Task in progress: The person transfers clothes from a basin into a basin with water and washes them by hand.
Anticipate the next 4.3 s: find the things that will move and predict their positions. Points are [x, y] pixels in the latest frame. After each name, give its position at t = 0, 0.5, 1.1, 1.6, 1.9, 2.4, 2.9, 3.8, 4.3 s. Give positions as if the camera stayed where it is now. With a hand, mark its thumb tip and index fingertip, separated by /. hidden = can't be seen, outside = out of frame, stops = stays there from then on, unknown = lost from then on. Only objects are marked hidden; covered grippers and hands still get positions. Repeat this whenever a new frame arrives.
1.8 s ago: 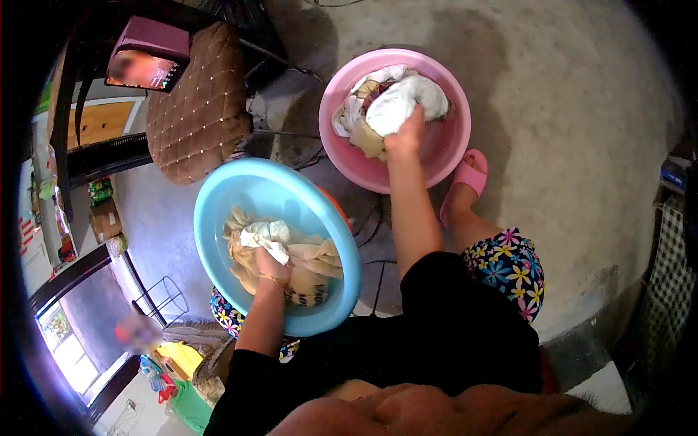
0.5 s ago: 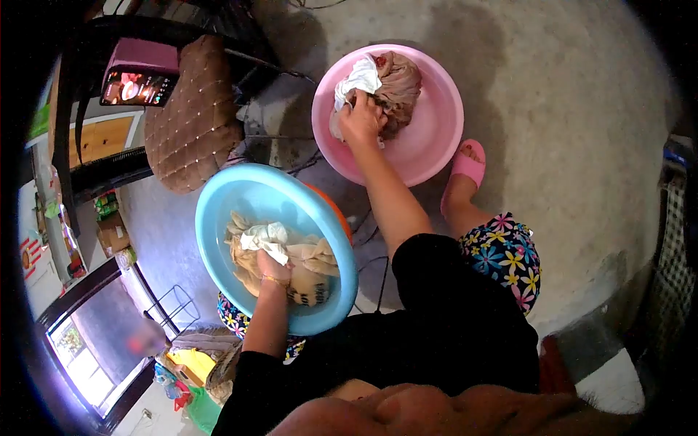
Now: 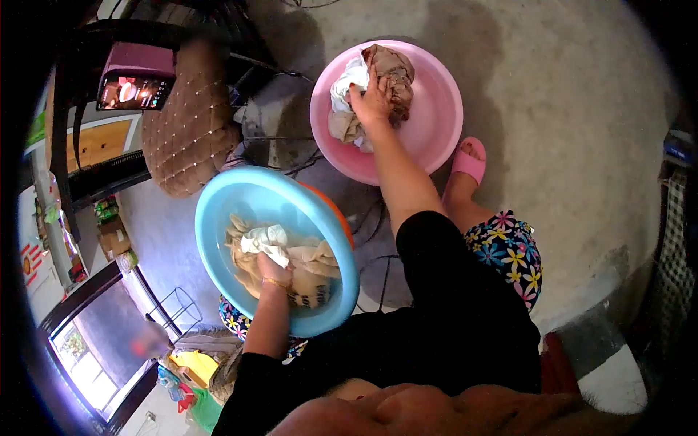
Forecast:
pink plastic basin: [386, 112] [386, 112] [386, 112] [367, 119] [369, 120] [321, 170] stops
bundle of brown and white clothes: [373, 96] [373, 91] [362, 99] [352, 108] [349, 109] [310, 128] stops
small white cloth: [267, 243] [267, 239] [265, 236] [263, 234] [267, 225] [271, 215] [267, 215] [238, 267] [267, 213]
left hand: [262, 242]/[273, 242] [264, 241]/[274, 237] [261, 236]/[267, 233] [258, 233]/[268, 231] [259, 228]/[274, 228] [264, 218]/[274, 218] [255, 224]/[268, 214] [227, 243]/[237, 239] [265, 204]/[277, 195]
right hand: [352, 85]/[377, 67] [342, 120]/[364, 103] [359, 148]/[370, 132] [363, 184]/[374, 179] [371, 194]/[378, 179] [301, 182]/[296, 159] [276, 217]/[266, 203] [225, 281]/[224, 264] [246, 219]/[249, 206]

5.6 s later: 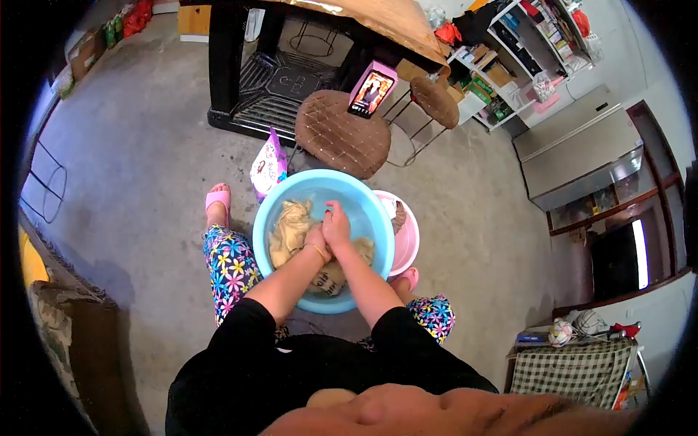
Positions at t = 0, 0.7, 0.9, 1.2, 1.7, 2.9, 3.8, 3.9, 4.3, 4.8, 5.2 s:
left hand: [324, 221]/[333, 222] [321, 217]/[326, 217] [320, 214]/[330, 214] [320, 215]/[330, 219] [321, 215]/[331, 215] [319, 218]/[328, 218] [318, 214]/[328, 215] [318, 215]/[327, 216] [317, 217]/[325, 219] [317, 220]/[319, 219] [321, 217]/[326, 219]
right hand: [330, 212]/[329, 205] [329, 221]/[333, 221] [323, 221]/[326, 214] [318, 230]/[321, 225] [331, 210]/[333, 209] [324, 214]/[327, 214] [320, 232]/[322, 223] [318, 229]/[320, 222] [325, 212]/[328, 212] [337, 217]/[339, 216] [327, 227]/[327, 220]

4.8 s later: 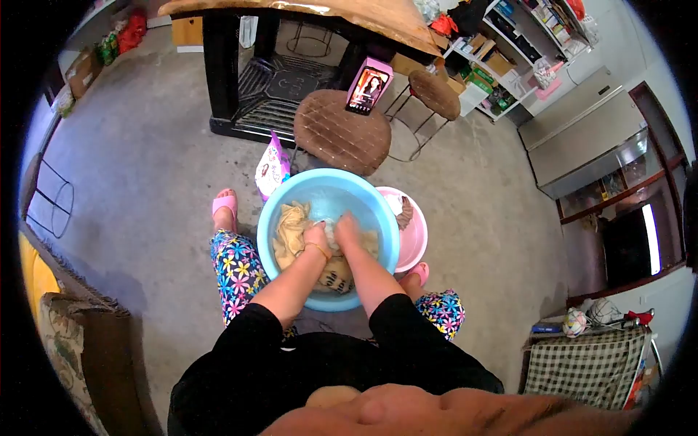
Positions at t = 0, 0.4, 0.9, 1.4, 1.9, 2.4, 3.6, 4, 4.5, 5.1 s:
small white cloth: [330, 232] [332, 225] [323, 223] [328, 232] [328, 222] [321, 221] [321, 225] [328, 224] [327, 229] [320, 225]
left hand: [321, 220]/[323, 220] [324, 218]/[330, 219] [323, 218]/[331, 217] [322, 219]/[327, 219] [324, 213]/[333, 214] stops
right hand: [340, 216]/[343, 216] [330, 227]/[330, 220] [324, 221]/[325, 220] [336, 215]/[339, 216] [330, 222]/[333, 219] [322, 217]/[323, 214] [317, 229]/[321, 221] [334, 211]/[334, 208] [335, 216]/[339, 214] [318, 228]/[324, 222]

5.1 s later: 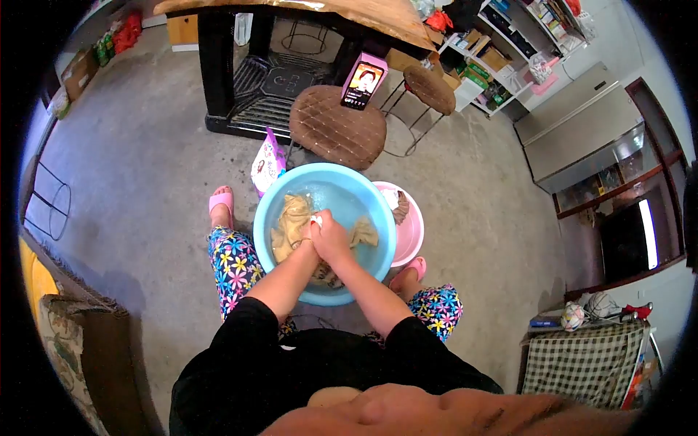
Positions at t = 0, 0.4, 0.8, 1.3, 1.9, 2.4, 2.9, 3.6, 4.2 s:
small white cloth: [316, 220] [326, 225] [323, 219] [329, 217] [323, 212] [336, 215] [329, 226] [325, 222] [366, 227]
left hand: [320, 211]/[330, 213] [320, 212]/[331, 211] [319, 210]/[333, 209] [321, 205]/[341, 205] [318, 199]/[338, 195] [325, 204]/[344, 203] [328, 212]/[341, 216] [326, 212]/[337, 219] [318, 211]/[328, 220]
right hand: [315, 223]/[320, 216] [334, 208]/[336, 209] [332, 209]/[330, 210] [336, 202]/[336, 199] [327, 205]/[327, 195] [339, 205]/[332, 207] [324, 222]/[323, 220] [324, 206]/[325, 211] [389, 208]/[386, 211]

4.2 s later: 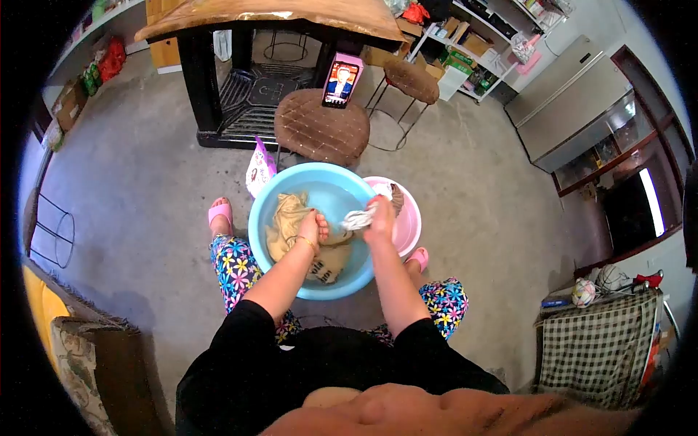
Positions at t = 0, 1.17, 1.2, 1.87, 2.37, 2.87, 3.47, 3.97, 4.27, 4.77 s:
left hand: [312, 210]/[322, 218] [311, 214]/[318, 216] [310, 213]/[317, 216] [336, 210]/[339, 214] [352, 245]/[349, 235] [338, 260]/[338, 250] [269, 239]/[284, 229] [197, 248]/[220, 236] [206, 254]/[222, 244] unknown
right hand: [378, 199]/[375, 202] [336, 216]/[332, 213] [332, 219]/[328, 217] [402, 205]/[384, 196] [376, 238]/[367, 229] [369, 255]/[364, 248] [457, 264]/[439, 254] [504, 283]/[493, 269] [485, 287]/[473, 275] [617, 320]/[624, 276]

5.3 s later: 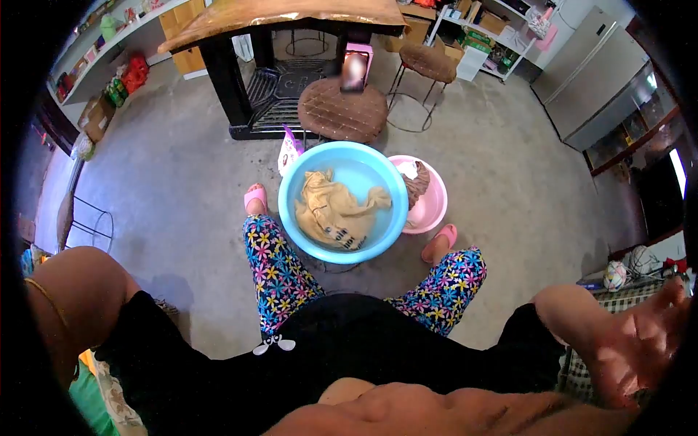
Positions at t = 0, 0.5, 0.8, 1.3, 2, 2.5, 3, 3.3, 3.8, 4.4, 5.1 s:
beige garment with black lettering: [335, 210] [335, 210] [335, 210] [335, 210] [335, 210] [335, 210] [335, 210] [335, 210] [335, 210] [337, 194] [341, 202]

